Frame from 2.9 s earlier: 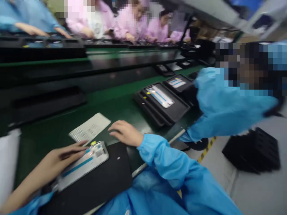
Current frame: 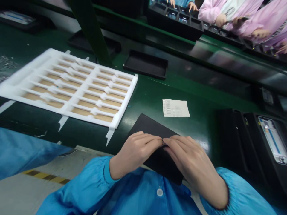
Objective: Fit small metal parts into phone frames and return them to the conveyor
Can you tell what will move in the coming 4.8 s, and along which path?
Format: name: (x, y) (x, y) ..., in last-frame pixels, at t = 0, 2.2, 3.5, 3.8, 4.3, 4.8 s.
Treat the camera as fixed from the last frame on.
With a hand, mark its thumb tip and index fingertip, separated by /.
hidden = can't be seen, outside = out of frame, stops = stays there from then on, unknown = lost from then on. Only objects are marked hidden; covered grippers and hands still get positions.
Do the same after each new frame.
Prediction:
phone frame with blue strips: (161, 142) (53, 82) (53, 82) (53, 82) hidden hidden
phone frame with blue strips: (274, 140) hidden (163, 136) (164, 139) (163, 136) (162, 135)
shallow black tray: (272, 149) (272, 149) (192, 68) (186, 67) stops
left hand: (159, 144)/(163, 144) (174, 142)/(183, 145) (174, 126)/(170, 126) (173, 127)/(169, 126) (173, 127)/(169, 125) (175, 128)/(170, 127)

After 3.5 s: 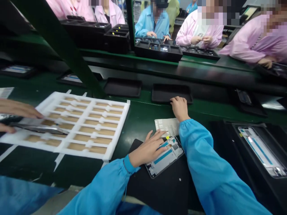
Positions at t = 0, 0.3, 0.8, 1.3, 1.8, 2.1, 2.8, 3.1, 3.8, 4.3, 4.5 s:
phone frame with blue strips: (164, 157) (162, 156) (164, 158) (168, 160) (188, 176) (199, 178) (197, 174) (190, 168) (168, 150) (194, 164) (186, 174)
shallow black tray: (172, 94) (165, 95) stops
white sheet of small metal parts: (167, 127) (167, 127) (168, 128) (171, 127) (174, 129) (174, 129) (174, 129) (174, 129) (168, 124) (170, 126) (170, 126)
left hand: (168, 149)/(166, 148) (168, 150)/(165, 148) (168, 149)/(165, 147) (169, 151)/(166, 150) (172, 166)/(173, 162) (175, 168)/(180, 166) (176, 166)/(178, 162) (167, 158)/(175, 157) (165, 140)/(166, 139) (165, 160)/(173, 156) (163, 167)/(170, 163)
right hand: (173, 102)/(170, 100) (170, 117)/(169, 118) (170, 125)/(170, 128) (185, 116)/(184, 118) (189, 169)/(190, 166) (183, 168)/(186, 168) (191, 171)/(180, 165) (186, 154)/(181, 151) (169, 123)/(168, 125) (188, 147)/(190, 145) (182, 169)/(179, 167)

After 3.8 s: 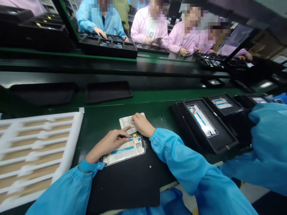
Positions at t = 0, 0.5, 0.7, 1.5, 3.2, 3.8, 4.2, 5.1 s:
phone frame with blue strips: (124, 150) (132, 155) (134, 162) (134, 163) hidden hidden hidden hidden
phone frame with blue strips: (202, 120) (202, 120) (202, 120) (202, 120) (202, 120) (202, 120) (202, 121) (126, 138)
shallow black tray: (209, 125) (209, 125) (209, 125) (209, 125) (209, 125) (209, 125) (209, 125) (192, 129)
left hand: (130, 139)/(133, 138) (127, 161)/(134, 153) (126, 169)/(131, 162) (124, 170)/(125, 167) outside (119, 173)/(128, 166) (167, 174)/(172, 173) (122, 137)/(124, 132)
right hand: (133, 121)/(132, 123) (141, 140)/(143, 137) (138, 164)/(135, 163) (131, 170)/(128, 167) unknown

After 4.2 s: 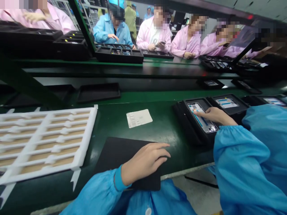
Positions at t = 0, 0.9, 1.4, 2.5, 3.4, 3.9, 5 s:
phone frame with blue strips: (202, 117) (131, 129) (133, 143) (137, 147) (137, 145) (139, 144) (131, 141)
shallow black tray: (206, 121) (191, 123) (132, 94) (122, 93) stops
left hand: (166, 159)/(170, 159) (128, 127)/(130, 124) (133, 137)/(137, 136) (139, 140)/(139, 140) (137, 149)/(143, 140) (137, 149)/(141, 147) (136, 133)/(139, 132)
right hand: (197, 110)/(209, 115) (168, 126)/(171, 120) (142, 102)/(140, 101) (139, 118)/(140, 120) (147, 143)/(143, 141) (149, 143)/(147, 140) (138, 119)/(138, 121)

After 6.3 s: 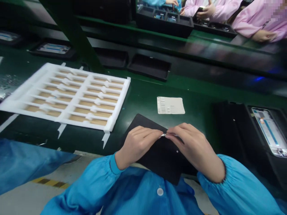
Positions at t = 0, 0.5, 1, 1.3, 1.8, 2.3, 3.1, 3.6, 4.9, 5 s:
phone frame with blue strips: (161, 136) (160, 135) (161, 134) (162, 135) (158, 139) (97, 102) (90, 101) stops
phone frame with blue strips: (270, 131) (270, 131) (270, 131) (270, 131) (270, 131) (270, 131) (270, 131) (269, 127) (168, 130) (167, 129)
shallow black tray: (270, 140) (270, 140) (270, 140) (270, 140) (270, 140) (270, 140) (270, 140) (270, 140) (173, 69) (171, 68)
left hand: (157, 136)/(162, 134) (157, 137)/(163, 134) (157, 139)/(163, 136) (157, 139)/(164, 136) (148, 139)/(155, 137) (142, 175)/(144, 160) (161, 155)/(166, 149) (200, 165)/(204, 162) (172, 123)/(173, 124) (170, 122)/(173, 120)
right hand: (169, 135)/(168, 135) (175, 138)/(165, 141) (171, 137)/(163, 139) (173, 144)/(165, 136) (172, 143)/(171, 136) (112, 106)/(111, 108) (230, 121)/(234, 111) (261, 130)/outside (179, 81)/(175, 80) (176, 86)/(172, 85)

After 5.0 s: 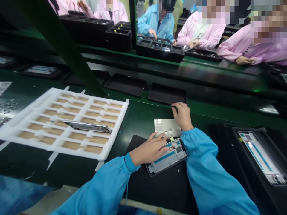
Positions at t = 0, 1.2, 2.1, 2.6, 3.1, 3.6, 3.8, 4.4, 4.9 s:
phone frame with blue strips: (166, 157) (165, 161) (173, 164) (177, 166) (177, 171) (162, 154) (161, 153) (171, 164) (166, 173)
white sheet of small metal parts: (167, 127) (173, 128) (176, 130) (176, 130) (176, 130) (172, 128) stops
left hand: (169, 149)/(172, 146) (168, 152)/(166, 153) (175, 168)/(179, 167) (176, 166)/(176, 165) (170, 176)/(178, 173) (169, 143)/(170, 144) (168, 145)/(169, 146) (169, 165)/(175, 163) (162, 172)/(167, 171)
right hand: (173, 109)/(170, 108) (183, 119)/(183, 122) (181, 162)/(184, 163) (189, 169)/(184, 169) (191, 179)/(181, 175) (171, 127)/(170, 130) (171, 131)/(169, 134) (183, 158)/(190, 154) (175, 173)/(173, 174)

